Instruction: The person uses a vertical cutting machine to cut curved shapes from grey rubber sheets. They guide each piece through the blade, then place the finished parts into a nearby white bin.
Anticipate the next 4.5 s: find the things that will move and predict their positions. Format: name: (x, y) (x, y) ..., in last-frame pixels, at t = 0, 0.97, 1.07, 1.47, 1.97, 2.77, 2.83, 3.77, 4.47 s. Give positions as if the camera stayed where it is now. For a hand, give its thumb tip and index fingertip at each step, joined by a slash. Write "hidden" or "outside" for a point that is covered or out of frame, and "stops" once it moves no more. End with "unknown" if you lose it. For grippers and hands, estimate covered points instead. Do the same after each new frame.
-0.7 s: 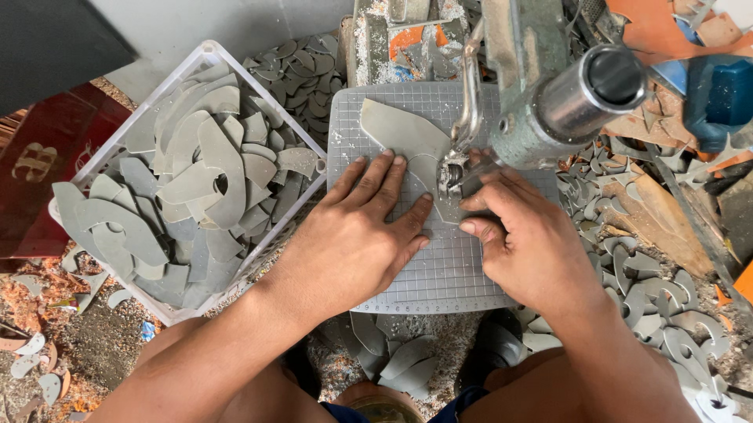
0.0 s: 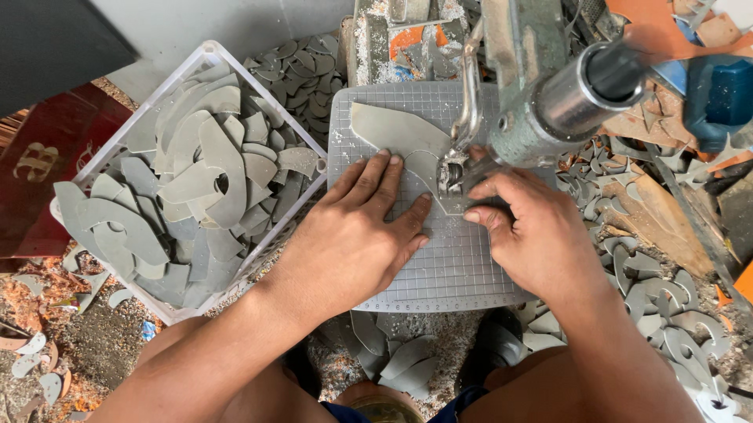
curved grey rubber piece: (418, 143) (413, 139) (413, 139) (412, 137) (410, 132) (406, 91) (407, 88) hidden hidden
left hand: (421, 242)/(419, 198) (421, 244)/(419, 196) (422, 243)/(420, 195) (422, 244)/(421, 196) (421, 238)/(418, 191) (390, 170)/(419, 134) (396, 177)/(421, 145) (396, 160)/(384, 105) (386, 157)/(379, 116)
right hand: (476, 213)/(480, 194) (477, 199)/(482, 179) (476, 198)/(482, 178) (477, 194)/(479, 165) (476, 190)/(477, 155) (481, 157)/(482, 132) (474, 150)/(483, 131) (690, 337)/(708, 319) (399, 343)/(389, 333)

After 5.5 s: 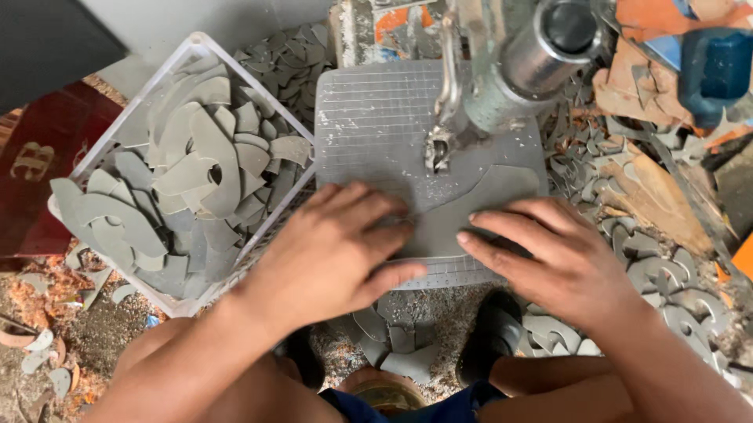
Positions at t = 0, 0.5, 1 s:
curved grey rubber sheet: (471, 215) (459, 199) (450, 192)
left hand: (416, 269)/(401, 236) (406, 255)/(400, 224) (401, 239)/(397, 209)
right hand: (505, 258)/(470, 244) (502, 227)/(485, 196) (499, 207)/(482, 184)

